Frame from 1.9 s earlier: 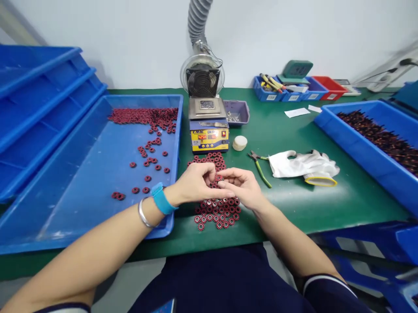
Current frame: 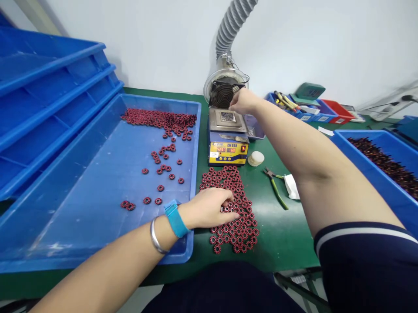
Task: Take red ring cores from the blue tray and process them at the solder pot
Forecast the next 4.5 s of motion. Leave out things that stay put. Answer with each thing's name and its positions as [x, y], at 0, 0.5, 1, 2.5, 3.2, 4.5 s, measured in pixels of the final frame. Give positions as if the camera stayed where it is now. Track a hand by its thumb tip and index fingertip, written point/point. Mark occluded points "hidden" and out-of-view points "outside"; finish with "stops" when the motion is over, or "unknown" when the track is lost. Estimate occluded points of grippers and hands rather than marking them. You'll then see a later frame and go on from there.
small red wire-wound ring core: [231, 108] [232, 107] [245, 113] [250, 140] [240, 117] [249, 193]
left hand: [238, 216]/[232, 208] [238, 217]/[232, 208] [238, 215]/[233, 206] [246, 193]/[235, 186] [240, 189]/[230, 185] [258, 199]/[243, 192]
right hand: [229, 110]/[231, 109] [231, 105]/[235, 109] [242, 111]/[246, 111] [249, 139]/[253, 140] [241, 117]/[242, 119] [243, 200]/[251, 196]

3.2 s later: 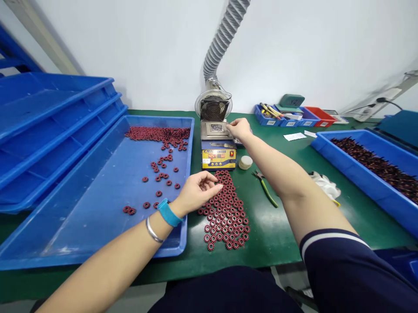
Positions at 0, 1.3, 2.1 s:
small red wire-wound ring core: [227, 127] [231, 189] [227, 194]
left hand: [224, 187]/[217, 184] [236, 192]/[227, 189] [235, 202]/[226, 199]
right hand: [227, 127]/[229, 128] [226, 195]/[233, 191] [228, 197]/[227, 193]

